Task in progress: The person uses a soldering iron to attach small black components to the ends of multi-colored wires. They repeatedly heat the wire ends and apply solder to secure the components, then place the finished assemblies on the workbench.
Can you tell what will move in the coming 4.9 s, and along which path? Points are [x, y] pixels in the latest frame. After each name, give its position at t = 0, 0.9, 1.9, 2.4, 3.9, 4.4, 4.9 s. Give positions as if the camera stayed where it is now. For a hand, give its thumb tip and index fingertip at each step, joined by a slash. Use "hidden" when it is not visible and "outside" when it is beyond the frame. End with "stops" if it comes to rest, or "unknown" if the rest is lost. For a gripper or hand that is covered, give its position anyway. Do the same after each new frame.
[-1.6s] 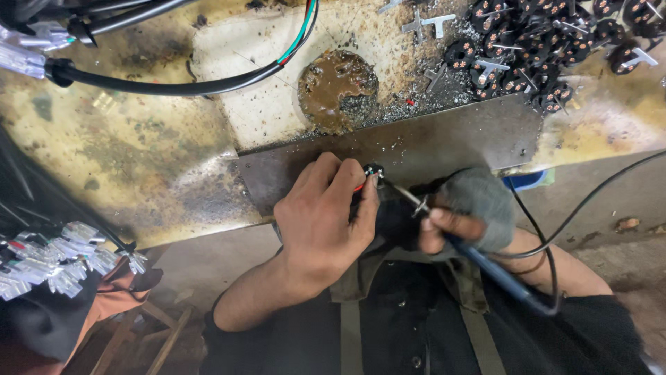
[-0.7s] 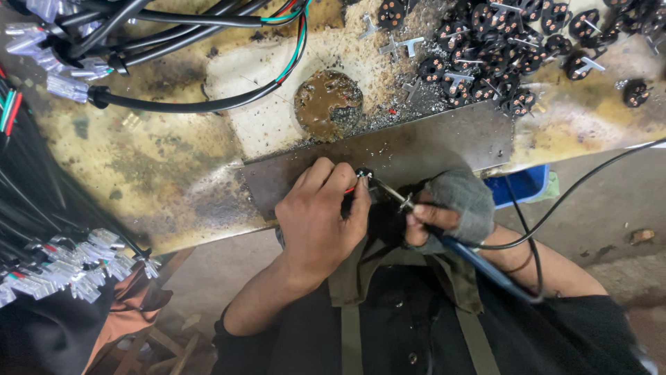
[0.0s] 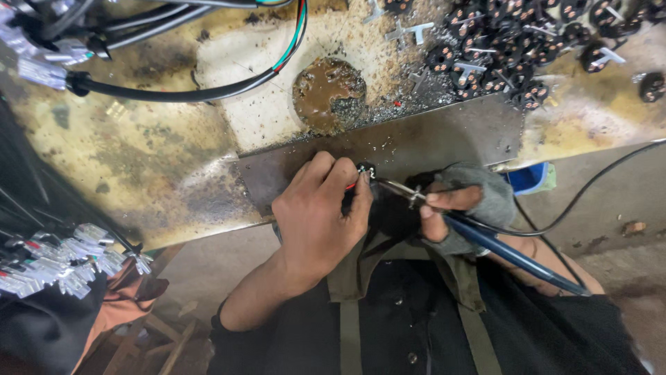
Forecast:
blue-handled soldering iron: [466, 229] [475, 242] [545, 93] [440, 204] [434, 184] [423, 184] [436, 180]
black cable with colored wires: [350, 189] [353, 197] [353, 179] [350, 183] [310, 202] hidden hidden
left hand: [365, 175]/[351, 183] [366, 185]/[353, 190] [364, 166]/[353, 171] [363, 173]/[352, 165] [317, 212]/[310, 193] [73, 171]/[72, 197] [216, 232]/[210, 195]
right hand: [428, 193]/[438, 206] [429, 216]/[450, 224] [485, 50]/[538, 13] [429, 157]/[406, 131] [380, 163]/[414, 142] [371, 171]/[407, 151] [391, 158]/[416, 145]

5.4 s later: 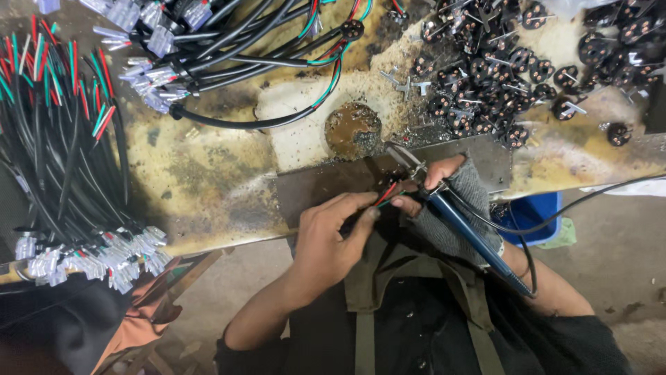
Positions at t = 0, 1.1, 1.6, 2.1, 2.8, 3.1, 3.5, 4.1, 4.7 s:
blue-handled soldering iron: [451, 215] [451, 217] [434, 230] [464, 235] [479, 259] [482, 264] [491, 264] [480, 263] [449, 241]
black cable with colored wires: [359, 214] [340, 205] [330, 192] [365, 216] [376, 207] [375, 208] [380, 209] [377, 211] [378, 205]
small round black component: [404, 185] [394, 185] [393, 190] [388, 194] [391, 195] [391, 194] [393, 194] [393, 194] [398, 184]
left hand: [374, 211]/[374, 200] [355, 189]/[349, 182] [343, 172]/[335, 170] [386, 206]/[378, 199] [388, 202]/[380, 193] stops
right hand: [403, 196]/[436, 177] [399, 204]/[427, 188] [410, 203]/[409, 193] [427, 213]/[446, 199] [439, 225]/[438, 238] [440, 237]/[440, 241] [452, 235]/[460, 242] [443, 232]/[454, 231] [417, 227]/[438, 212]

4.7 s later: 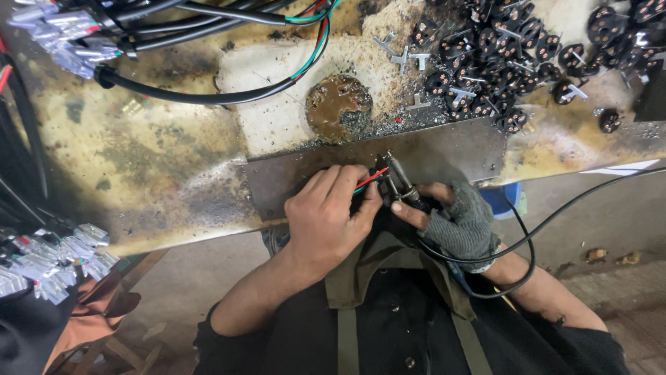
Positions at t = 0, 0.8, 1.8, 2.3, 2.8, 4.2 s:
blue-handled soldering iron: [427, 224] [428, 201] [425, 209] [402, 216] [403, 216] [450, 245]
black cable with colored wires: [359, 190] [361, 182] [305, 179] [344, 185] [333, 199] [350, 196]
small round black component: [382, 167] [377, 175] [332, 172] [365, 181] [356, 180] [365, 184]
left hand: [373, 185]/[364, 176] [361, 185]/[358, 171] [318, 155]/[310, 165] [346, 187]/[345, 187] [347, 193]/[342, 192] [365, 190]/[351, 194]
right hand: [396, 209]/[416, 193] [378, 178]/[407, 163] [370, 196]/[406, 172] [369, 206]/[381, 188] [386, 169]/[374, 187] [412, 213]/[414, 212]

